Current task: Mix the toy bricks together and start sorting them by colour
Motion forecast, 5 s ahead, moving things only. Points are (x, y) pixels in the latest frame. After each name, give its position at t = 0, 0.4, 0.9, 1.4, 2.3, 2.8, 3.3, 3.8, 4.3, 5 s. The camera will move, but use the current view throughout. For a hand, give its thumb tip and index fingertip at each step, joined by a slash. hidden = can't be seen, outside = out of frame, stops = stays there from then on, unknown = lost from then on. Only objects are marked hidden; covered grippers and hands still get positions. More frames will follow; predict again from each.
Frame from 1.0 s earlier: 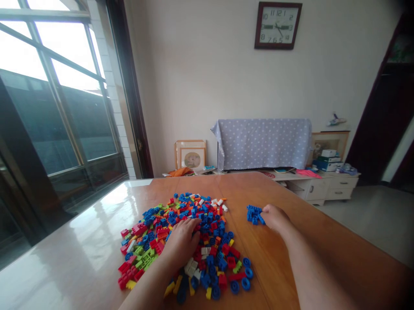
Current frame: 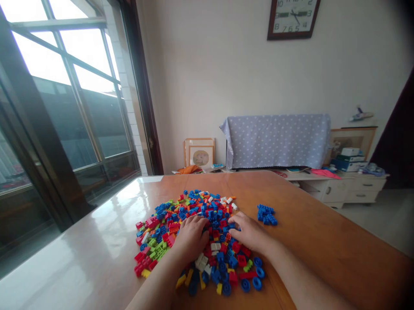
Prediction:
small bunch of blue bricks: (267, 215) (267, 215) (267, 215) (267, 215) (263, 215) (277, 222) stops
small white brick: hidden hidden hidden hidden hidden hidden (233, 207) (233, 207) (229, 204) (240, 197)
small blue brick: (232, 226) (240, 227) (245, 213) (265, 208) hidden hidden hidden hidden hidden hidden
left hand: (207, 232)/(211, 223) (204, 229)/(207, 224) (206, 227)/(209, 223) (202, 222)/(204, 219) (206, 225)/(207, 222) (205, 224)/(206, 221) (204, 224)/(206, 222) (202, 224)/(204, 222) (202, 227)/(204, 226) (204, 228)/(206, 226)
right hand: (233, 233)/(229, 225) (243, 230)/(238, 225) (246, 217)/(241, 211) (269, 211)/(268, 207) (256, 213)/(256, 209) (269, 213)/(269, 210) (242, 224)/(239, 225) (237, 213)/(233, 212) (231, 208)/(225, 200) (242, 200)/(240, 193)

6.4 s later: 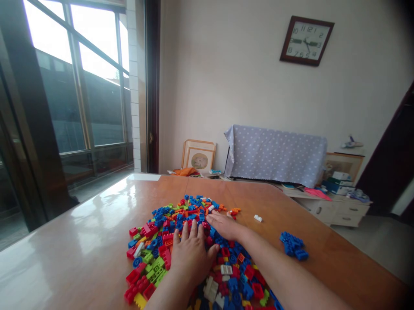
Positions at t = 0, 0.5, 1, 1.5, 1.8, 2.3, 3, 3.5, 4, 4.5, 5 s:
pile of mixed-colour toy bricks: (199, 254) (200, 258) (200, 258) (201, 258) (200, 257) (200, 257) (200, 258) (201, 262) (200, 264) (202, 262) (201, 255)
left hand: (217, 244)/(204, 225) (202, 241)/(200, 234) (203, 242)/(205, 241) (205, 248)/(209, 247) (207, 248)/(211, 247) (208, 248)/(211, 247) (207, 240)/(208, 229) (218, 250)/(210, 224) (214, 247)/(212, 243) (209, 244)/(213, 239) (213, 242)/(209, 244)
right hand: (208, 220)/(204, 219) (223, 232)/(211, 224) (216, 245)/(209, 231) (236, 210)/(232, 207) (238, 213)/(235, 207) (233, 207)/(230, 205) (208, 220)/(204, 215) (214, 233)/(204, 216) (241, 230)/(237, 222) (234, 233)/(225, 227) (232, 220)/(228, 211)

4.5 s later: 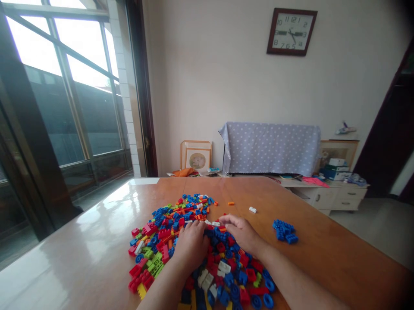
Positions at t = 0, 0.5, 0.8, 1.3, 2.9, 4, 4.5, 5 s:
pile of mixed-colour toy bricks: (199, 253) (198, 247) (198, 247) (192, 246) (181, 241) (191, 243) (197, 247) (198, 256)
left hand: (204, 237)/(208, 232) (208, 235)/(205, 236) (205, 235)/(206, 233) (189, 213)/(192, 213) (165, 206)/(170, 209) (185, 228)/(182, 219) (188, 227)/(185, 219) (190, 227)/(187, 220)
right hand: (227, 225)/(219, 220) (227, 214)/(223, 206) (215, 206)/(212, 205) (188, 211)/(189, 206) (175, 201)/(180, 201) (196, 207)/(194, 208) (213, 205)/(213, 207) unknown

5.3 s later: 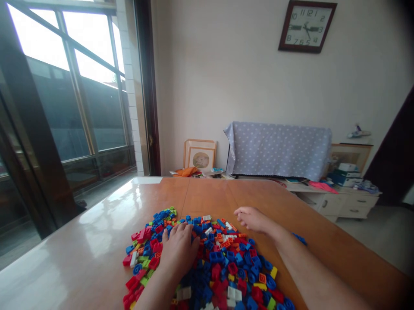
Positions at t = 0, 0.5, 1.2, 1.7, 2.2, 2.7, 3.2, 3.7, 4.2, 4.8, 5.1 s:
pile of mixed-colour toy bricks: (202, 264) (202, 264) (202, 264) (202, 264) (202, 264) (202, 264) (202, 264) (202, 264) (202, 278) (205, 283) (217, 293)
small blue brick: hidden hidden hidden hidden hidden hidden hidden hidden hidden (217, 253) (236, 258)
left hand: (197, 237)/(195, 229) (198, 234)/(195, 224) (203, 236)/(202, 230) (222, 256)/(221, 242) (222, 253)/(223, 250) (222, 245)/(216, 256) (221, 247)/(220, 252) (216, 245)/(219, 248) (198, 234)/(202, 234) (212, 251)/(213, 246) (225, 255)/(231, 241)
right hand: (239, 218)/(234, 219) (265, 219)/(259, 214) (263, 247)/(261, 249) (257, 245)/(256, 247) (254, 250)/(251, 249) (249, 238)/(247, 239) (243, 238)/(241, 235) (245, 237)/(244, 239) (246, 236)/(243, 235) (244, 248)/(240, 243) (237, 256)/(229, 243)

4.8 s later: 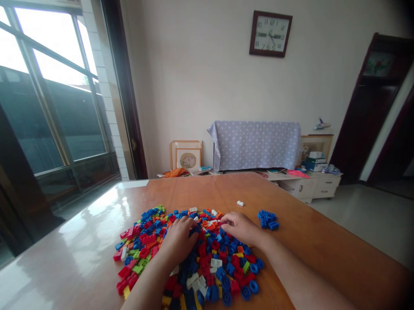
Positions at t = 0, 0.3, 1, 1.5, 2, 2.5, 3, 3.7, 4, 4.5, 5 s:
small blue brick: (195, 229) (208, 228) (254, 212) (255, 219) stops
left hand: (196, 234)/(197, 230) (206, 234)/(211, 223) (201, 228)/(203, 223) (197, 227)/(199, 223) (196, 230)/(197, 227) (200, 232)/(199, 228) stops
right hand: (223, 227)/(221, 225) (215, 233)/(210, 225) (254, 212)/(253, 211) (252, 206)/(248, 206) (253, 210)/(252, 213) (228, 233)/(227, 230) (231, 229)/(230, 230) (236, 220)/(234, 220) (238, 220)/(234, 219) (244, 201)/(241, 194) (233, 207)/(230, 206)

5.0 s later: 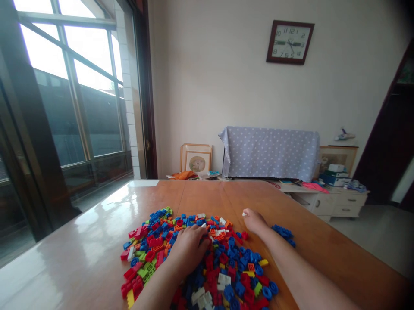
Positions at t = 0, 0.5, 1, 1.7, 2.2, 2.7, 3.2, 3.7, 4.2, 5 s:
small white brick: (245, 214) (242, 217) (236, 221) hidden hidden hidden hidden hidden hidden hidden
small red brick: (245, 235) (245, 235) (245, 235) (245, 235) (245, 235) (244, 234) (241, 233) (245, 211) (247, 210) (249, 215)
left hand: (209, 240)/(210, 238) (210, 240)/(210, 237) (210, 241)/(208, 241) (210, 241)/(210, 238) (210, 241)/(209, 240) (211, 247)/(210, 246) (214, 250)/(214, 247) (211, 248)/(211, 247) (211, 246)/(212, 246) (206, 245)/(208, 244)
right hand: (243, 218)/(240, 216) (245, 214)/(242, 211) (238, 225)/(236, 227) (241, 223)/(238, 222) (243, 221)/(242, 224) (245, 240)/(240, 235) (240, 238)/(236, 236) (247, 217)/(244, 215) (249, 213)/(248, 215) (223, 241)/(218, 234)

